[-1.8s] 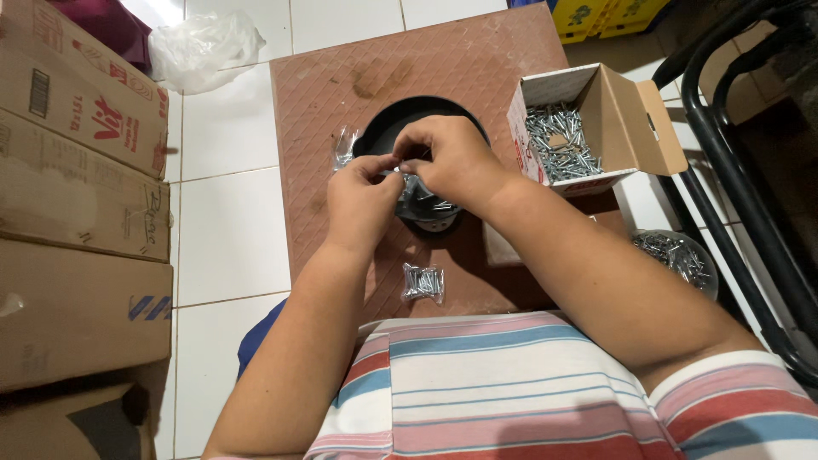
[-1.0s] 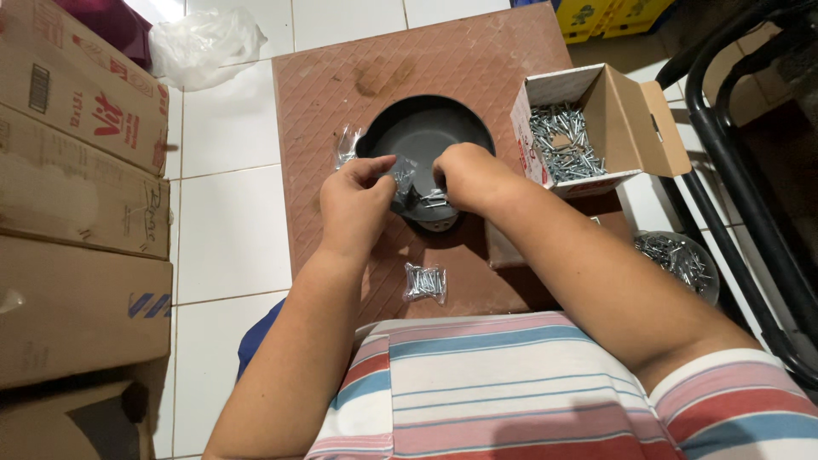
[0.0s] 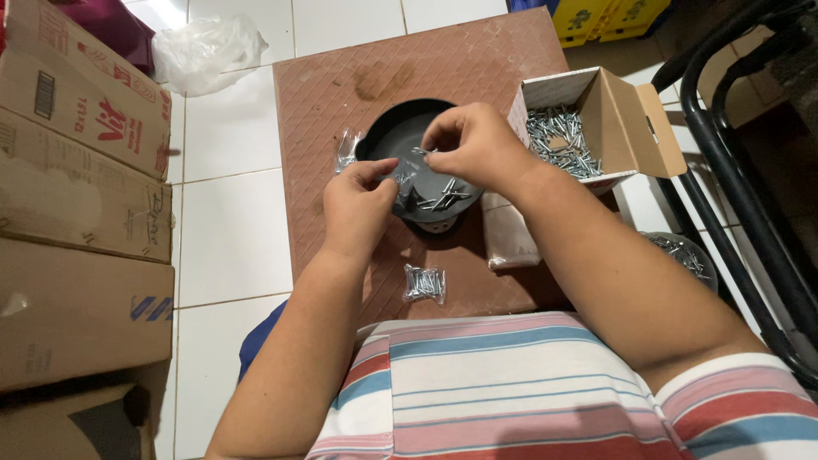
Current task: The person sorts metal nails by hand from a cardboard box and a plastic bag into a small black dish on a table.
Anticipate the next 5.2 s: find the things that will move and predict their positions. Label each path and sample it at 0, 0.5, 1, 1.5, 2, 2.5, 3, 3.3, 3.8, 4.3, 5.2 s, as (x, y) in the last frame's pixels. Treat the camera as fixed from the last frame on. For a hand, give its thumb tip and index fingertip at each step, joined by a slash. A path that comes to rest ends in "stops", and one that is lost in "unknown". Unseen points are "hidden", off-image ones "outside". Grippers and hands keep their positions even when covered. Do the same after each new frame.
right hand: (427, 163)/(419, 153) (415, 171)/(398, 157) (458, 182)/(450, 182) (452, 179)/(451, 184) (458, 187)/(451, 189) (436, 161)/(425, 155) (409, 169)/(397, 165) (403, 175)/(390, 169) (436, 207)/(426, 191) (440, 197)/(435, 188) (418, 172)/(405, 164)

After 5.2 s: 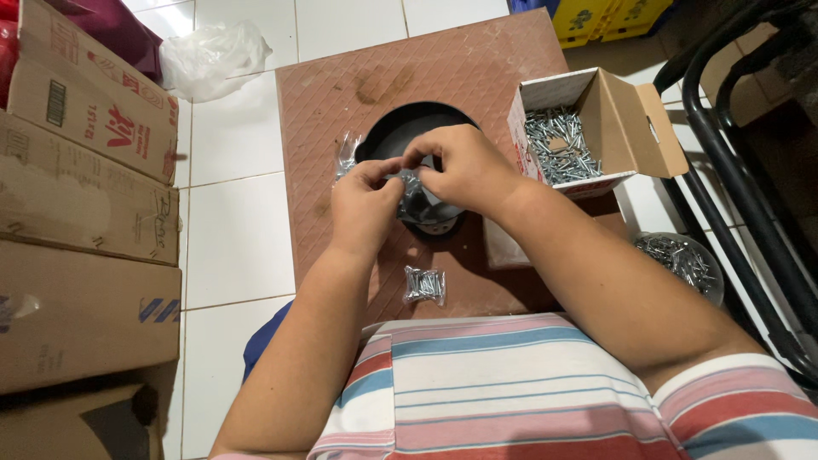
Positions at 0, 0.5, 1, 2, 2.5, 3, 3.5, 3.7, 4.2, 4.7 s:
small clear plastic bag of nails: (410, 192) (419, 171) (431, 186) (357, 195) (354, 213) stops
left hand: (395, 184)/(399, 159) (430, 185)/(395, 135) (439, 199)/(435, 166) (357, 185)/(358, 187) (358, 223)/(360, 225) (350, 229)/(318, 198) (282, 260)/(258, 226) (250, 313)/(234, 287) (281, 394)/(284, 379) (282, 391)/(287, 377)
right hand: (415, 174)/(403, 166) (426, 162)/(426, 164) (428, 170)/(450, 170) (452, 159)/(455, 148) (466, 165)/(469, 155) (473, 162)/(477, 154) (570, 109)/(565, 101) (562, 143)/(554, 116) (562, 172)/(526, 130) (545, 184)/(536, 145)

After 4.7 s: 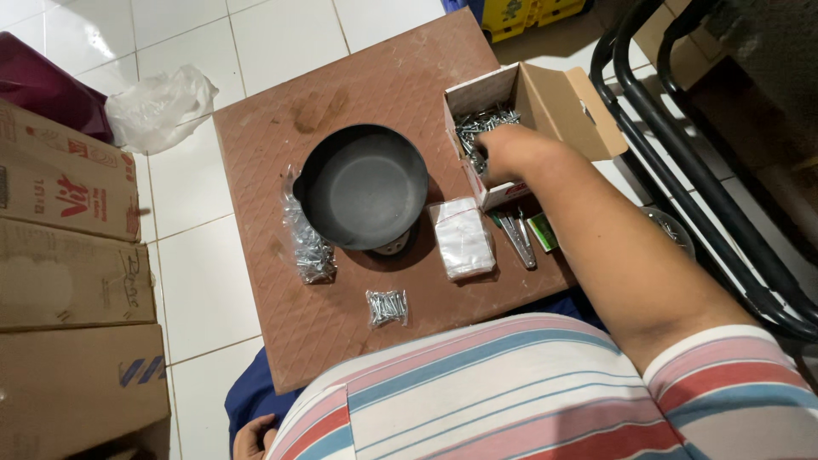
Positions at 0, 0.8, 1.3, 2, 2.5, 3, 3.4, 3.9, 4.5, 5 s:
handful of metal nails: hidden (492, 147) (474, 125) (363, 208) (377, 209) stops
right hand: (488, 186)/(475, 149) (495, 155)/(490, 147) (480, 131)/(472, 125) (378, 205)/(364, 208) (389, 183)/(370, 176) (496, 170)/(469, 148) (501, 164)/(477, 154) (500, 166)/(485, 165) (499, 167)/(482, 170) (491, 159)/(485, 154)

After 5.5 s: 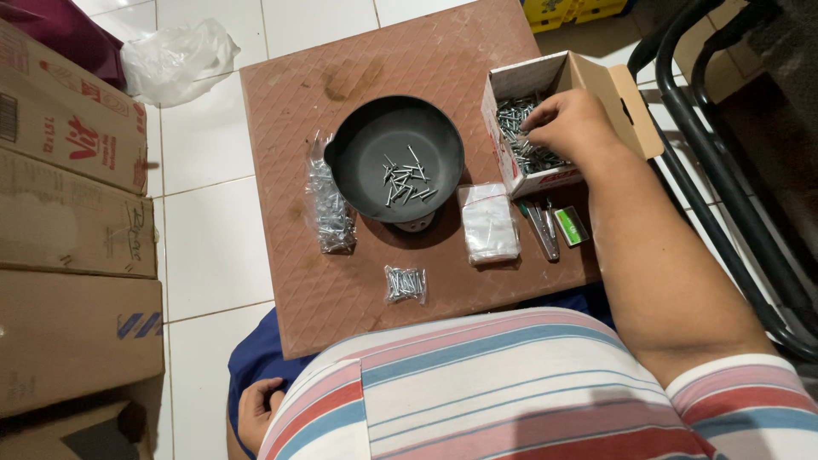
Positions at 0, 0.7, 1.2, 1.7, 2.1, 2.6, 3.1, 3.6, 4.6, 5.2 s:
small bunch of metal nails: (523, 129) (391, 168) hidden hidden hidden hidden hidden hidden hidden hidden
right hand: (529, 138)/(523, 128) (410, 171)/(390, 172) (473, 126)/(459, 118) (522, 147)/(520, 141) (523, 139)/(517, 128) (509, 226)/(506, 225) (489, 222)/(504, 226) (495, 217)/(491, 211) (494, 218)/(496, 217) (503, 204)/(500, 202)

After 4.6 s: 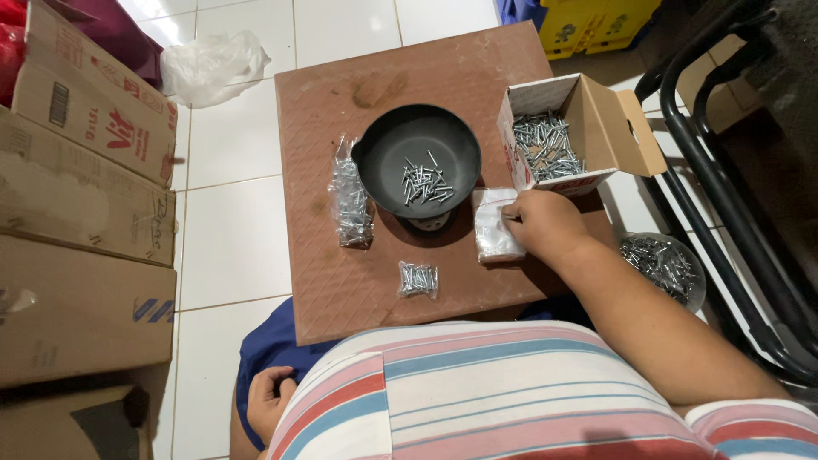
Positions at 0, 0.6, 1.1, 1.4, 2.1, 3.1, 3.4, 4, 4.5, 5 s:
small clear plastic bag: (496, 224) (500, 221) (477, 233) (475, 228) (487, 266) (484, 250) (486, 247) (465, 273) (447, 268) (393, 177)
left hand: (284, 384)/(291, 374) (283, 386)/(290, 375) (371, 276)/(386, 250) (476, 228)/(473, 229) (484, 260)/(478, 265) (482, 260)/(476, 247) (462, 256)/(455, 274) (465, 276)/(470, 269) (438, 260)/(448, 253) (375, 164)/(388, 153)
right hand: (507, 223)/(508, 224) (516, 209)/(514, 207) (499, 236)/(493, 229) (491, 250)/(489, 250) (494, 241)/(492, 236) (497, 244)/(485, 237) (504, 232)/(494, 222) (487, 293)/(488, 296) (457, 283)/(454, 280) (424, 199)/(409, 166)

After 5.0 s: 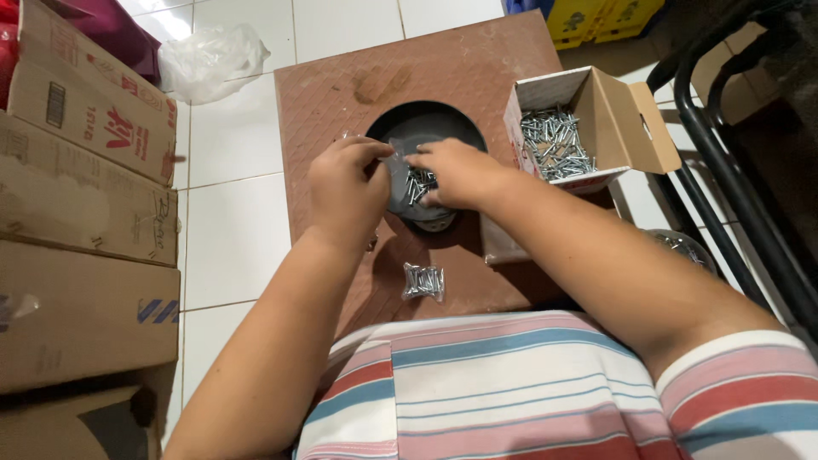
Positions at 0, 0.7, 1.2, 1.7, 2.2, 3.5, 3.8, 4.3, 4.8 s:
small clear plastic bag: (397, 176) (417, 187) (422, 179) (422, 184) (425, 182) (407, 193) (410, 188) (408, 185) (414, 181)
left hand: (379, 164)/(392, 153) (399, 182)/(411, 171) (409, 176)/(417, 166) (412, 179)/(416, 163) (421, 178)/(425, 164) (386, 182)/(408, 173) (394, 179)/(405, 164) (400, 183)/(408, 162) (408, 180)/(413, 159)
right hand: (429, 197)/(413, 163) (441, 186)/(431, 177) (441, 159)/(437, 144) (439, 184)/(434, 173) (429, 170)/(418, 162) (435, 210)/(423, 179) (442, 197)/(434, 183) (448, 167)/(441, 158) (424, 171)/(412, 159)

